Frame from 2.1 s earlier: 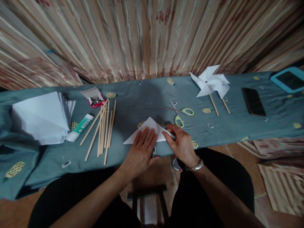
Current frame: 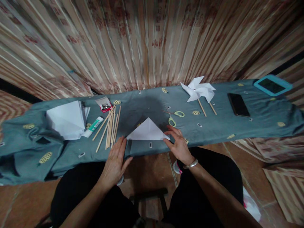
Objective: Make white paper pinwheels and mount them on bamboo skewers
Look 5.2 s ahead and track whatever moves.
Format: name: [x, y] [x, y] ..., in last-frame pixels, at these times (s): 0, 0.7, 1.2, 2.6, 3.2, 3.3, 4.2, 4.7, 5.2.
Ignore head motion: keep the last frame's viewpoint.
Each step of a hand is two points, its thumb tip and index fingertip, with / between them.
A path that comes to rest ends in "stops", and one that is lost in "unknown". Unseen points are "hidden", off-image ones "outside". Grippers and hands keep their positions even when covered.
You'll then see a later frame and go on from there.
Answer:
white paper square: [148, 131] [149, 125] [141, 120] [120, 101] [132, 105] stops
green-handled scissors: [172, 116] [172, 116] [171, 116] [157, 127] [152, 131] stops
left hand: [131, 156]/[126, 140] [140, 127]/[141, 124] [132, 123]/[133, 124] [113, 106]/[113, 107] [124, 110]/[123, 109] stops
right hand: [164, 138]/[163, 135] [169, 130]/[167, 131] [172, 120]/[175, 111] [155, 130]/[150, 127] [148, 135]/[144, 133] [148, 135]/[144, 133] [148, 136]/[144, 134] [148, 139]/[144, 135] [147, 139]/[145, 136]

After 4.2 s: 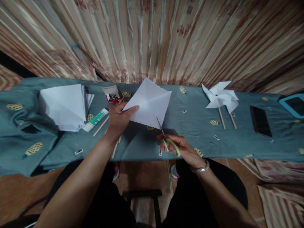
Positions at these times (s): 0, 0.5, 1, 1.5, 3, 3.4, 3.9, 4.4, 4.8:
white paper square: [148, 103] [148, 103] [149, 104] [149, 103] [152, 107] [153, 107] stops
left hand: [138, 107]/[136, 106] [138, 107]/[136, 107] [138, 107]/[137, 106] [138, 107]/[137, 106] [143, 111]/[141, 110] stops

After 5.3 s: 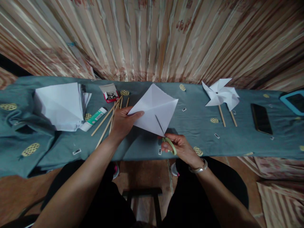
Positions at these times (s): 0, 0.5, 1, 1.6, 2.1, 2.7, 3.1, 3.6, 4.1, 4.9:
white paper square: [153, 108] [154, 109] [154, 108] [155, 109] [155, 110] [155, 110] [155, 110] [144, 101] [157, 132] [163, 118]
green-handled scissors: [165, 136] [165, 136] [166, 137] [166, 138] [166, 137] [166, 137] [166, 137] [171, 144] [194, 125] [182, 123]
left hand: [144, 113]/[143, 111] [144, 113]/[143, 111] [145, 113]/[143, 111] [146, 114]/[144, 112] [146, 114]/[144, 111] [146, 114]/[144, 111] [146, 114]/[144, 111] [136, 106]/[133, 104] [150, 129]/[148, 126] [167, 138]/[163, 122]
right hand: [160, 145]/[160, 145] [160, 144]/[159, 144] [161, 144]/[158, 142] [160, 145]/[157, 136] [160, 145]/[156, 137] [159, 145]/[157, 136] [160, 146]/[158, 136] [170, 157]/[165, 147] [182, 134]/[186, 122] [172, 128]/[176, 121]

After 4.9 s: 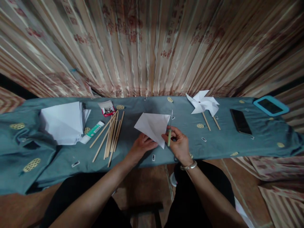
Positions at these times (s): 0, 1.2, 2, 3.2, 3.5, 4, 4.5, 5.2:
white paper square: [153, 127] [132, 111] [137, 115] stops
green-handled scissors: [170, 130] [152, 153] [151, 151] stops
left hand: [157, 144]/[154, 131] [136, 120]/[132, 117] [141, 124]/[138, 122] stops
right hand: [162, 135]/[166, 129] [147, 161]/[145, 156] [147, 159]/[145, 156] stops

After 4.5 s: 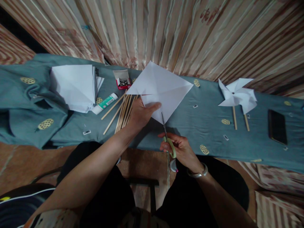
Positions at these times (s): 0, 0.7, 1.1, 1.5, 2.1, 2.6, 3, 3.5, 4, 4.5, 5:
white paper square: [159, 92] [159, 92] [159, 92] [159, 92] [160, 92] [159, 92] [163, 96] [166, 100] stops
left hand: [161, 104]/[157, 101] [161, 104]/[157, 101] [161, 104]/[157, 100] [160, 104]/[157, 100] [158, 105]/[153, 98] [158, 105]/[155, 97] [162, 109]/[159, 106] [165, 113]/[161, 108] [165, 114]/[161, 106] stops

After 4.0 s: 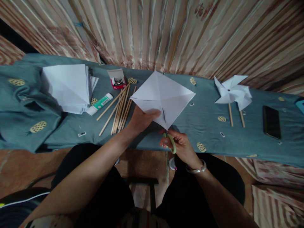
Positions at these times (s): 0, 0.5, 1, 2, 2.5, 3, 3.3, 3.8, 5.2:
green-handled scissors: [168, 133] [168, 133] [167, 133] [168, 132] [169, 132] [169, 132] [169, 133] [169, 133] [195, 134]
left hand: [161, 113]/[157, 106] [161, 112]/[157, 105] [161, 112]/[157, 105] [162, 115]/[158, 106] [162, 115]/[159, 107] [163, 116]/[159, 110] [163, 116]/[159, 109] [163, 115]/[159, 108] [155, 108]/[151, 100]
right hand: [161, 139]/[158, 135] [160, 139]/[158, 136] [160, 139]/[159, 135] [160, 138]/[159, 136] [160, 138]/[159, 135] [160, 138]/[159, 136] [159, 138]/[159, 136] [159, 138]/[159, 136] [198, 140]/[182, 138]

